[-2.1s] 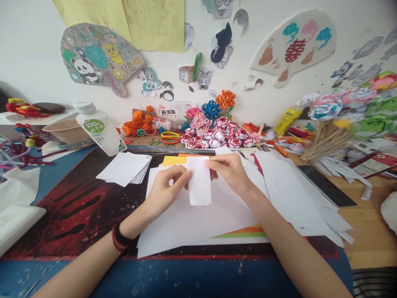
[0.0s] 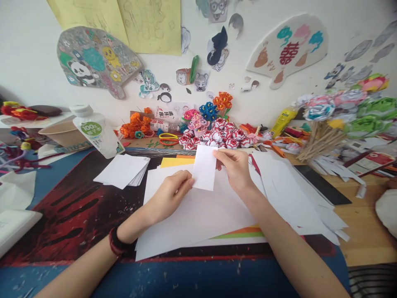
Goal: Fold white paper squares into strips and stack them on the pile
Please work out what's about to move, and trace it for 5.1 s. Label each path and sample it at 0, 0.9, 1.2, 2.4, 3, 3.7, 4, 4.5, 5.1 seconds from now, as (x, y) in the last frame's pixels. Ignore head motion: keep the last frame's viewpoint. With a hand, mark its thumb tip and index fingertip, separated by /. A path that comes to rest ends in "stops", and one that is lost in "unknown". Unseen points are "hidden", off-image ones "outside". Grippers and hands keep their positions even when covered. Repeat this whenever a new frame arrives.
white paper square: (205, 167) (196, 177) (199, 180) (192, 190) (198, 176) (208, 163) (196, 169) (197, 187) (193, 185)
left hand: (194, 179)/(188, 190) (189, 176)/(184, 187) (191, 180)/(189, 189) (187, 181)/(187, 187) (179, 178)/(180, 182) (170, 172)/(170, 176) (182, 165)/(183, 170) (186, 174)/(185, 181) (181, 170)/(181, 176)
right hand: (215, 151)/(215, 162) (201, 161)/(200, 164) (201, 165)/(201, 165) (196, 174)/(194, 178) (207, 162)/(209, 163) (216, 154)/(218, 157) (206, 158)/(207, 160) (197, 179)/(196, 182) (204, 180)/(204, 184)

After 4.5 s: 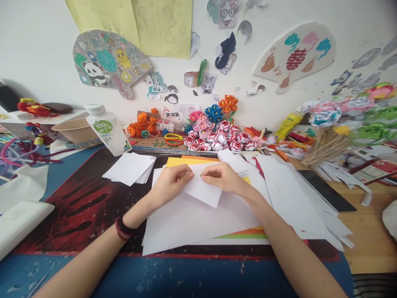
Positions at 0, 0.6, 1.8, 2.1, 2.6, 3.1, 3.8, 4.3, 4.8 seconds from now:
white paper square: (203, 187) (200, 184) (198, 176) (198, 184) (198, 187) (206, 171) (198, 181) (204, 190) (205, 190)
left hand: (193, 174)/(192, 180) (188, 169)/(188, 175) (191, 171)/(189, 174) (193, 177)/(193, 184) (191, 179)/(191, 185) (184, 177)/(183, 183) (188, 168)/(189, 175) (194, 173)/(194, 179) (193, 173)/(194, 180)
right hand: (204, 179)/(202, 182) (210, 181)/(210, 184) (202, 171)/(199, 176) (201, 172)/(202, 179) (201, 171)/(199, 176) (222, 154)/(218, 158) (203, 176)/(202, 178) (203, 182)/(205, 186) (204, 179)/(206, 184)

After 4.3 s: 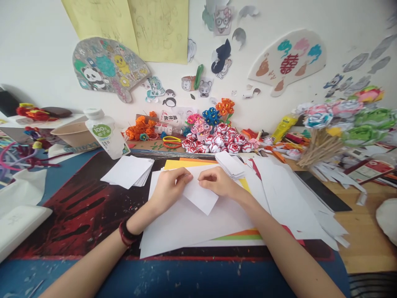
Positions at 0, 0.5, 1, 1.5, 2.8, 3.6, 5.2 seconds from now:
white paper square: (201, 192) (202, 192) (202, 192) (175, 162) (195, 177) (196, 200) (194, 187)
left hand: (190, 176)/(191, 182) (190, 176)/(191, 182) (189, 176)/(190, 182) (164, 155)/(165, 159) (184, 167)/(187, 170) (197, 178)/(195, 180) unknown
right hand: (200, 184)/(202, 188) (201, 181)/(203, 187) (203, 182)/(206, 187) (211, 177)/(213, 182) (206, 167)/(210, 173) (201, 180)/(201, 184) (204, 172)/(202, 171)

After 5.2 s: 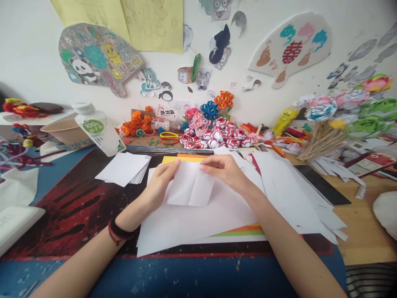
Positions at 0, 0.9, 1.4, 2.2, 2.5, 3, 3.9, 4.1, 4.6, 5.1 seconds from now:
white paper square: (191, 184) (193, 183) (194, 189) (196, 196) (197, 196) (180, 177) (186, 181) (180, 167) (194, 174) (192, 180)
right hand: (202, 169)/(200, 167) (200, 170)/(201, 169) (199, 183)/(198, 186) (204, 189)/(204, 193) (204, 188)/(207, 192) (209, 177)/(212, 182) (208, 181)/(211, 185) (204, 170)/(203, 175) (199, 172)/(197, 170) (201, 168)/(196, 167)

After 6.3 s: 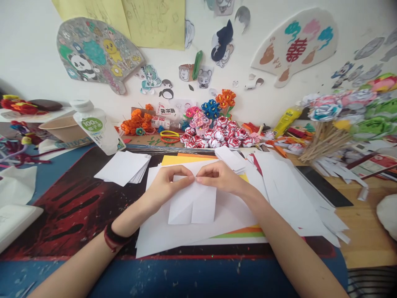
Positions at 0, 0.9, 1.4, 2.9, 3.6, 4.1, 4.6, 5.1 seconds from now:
white paper square: (193, 201) (194, 206) (198, 194) (196, 182) (196, 181) (197, 174) (197, 173) (195, 164)
left hand: (195, 177)/(193, 182) (193, 177)/(193, 180) (192, 175)/(191, 177) (186, 169)/(184, 170) (187, 170)/(177, 179) unknown
right hand: (197, 180)/(195, 184) (197, 179)/(195, 184) (199, 174)/(198, 175) (201, 170)/(199, 166) (200, 176)/(200, 171) (203, 168)/(201, 163) (203, 173)/(202, 169) (203, 177)/(201, 171)

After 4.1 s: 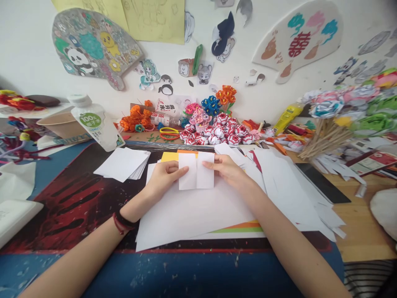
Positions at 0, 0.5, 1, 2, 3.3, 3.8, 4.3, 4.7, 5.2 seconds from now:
white paper square: (197, 171) (196, 169) (194, 161) (191, 162) (192, 166) (189, 156) (232, 149) (232, 154) (232, 156)
right hand: (203, 164)/(200, 160) (202, 169)/(201, 166) (202, 173)/(200, 168) (195, 171)/(195, 176) (197, 170)/(201, 177) (201, 161)/(200, 162) (240, 152)/(239, 150) (240, 155)/(238, 155) (243, 150)/(241, 148)

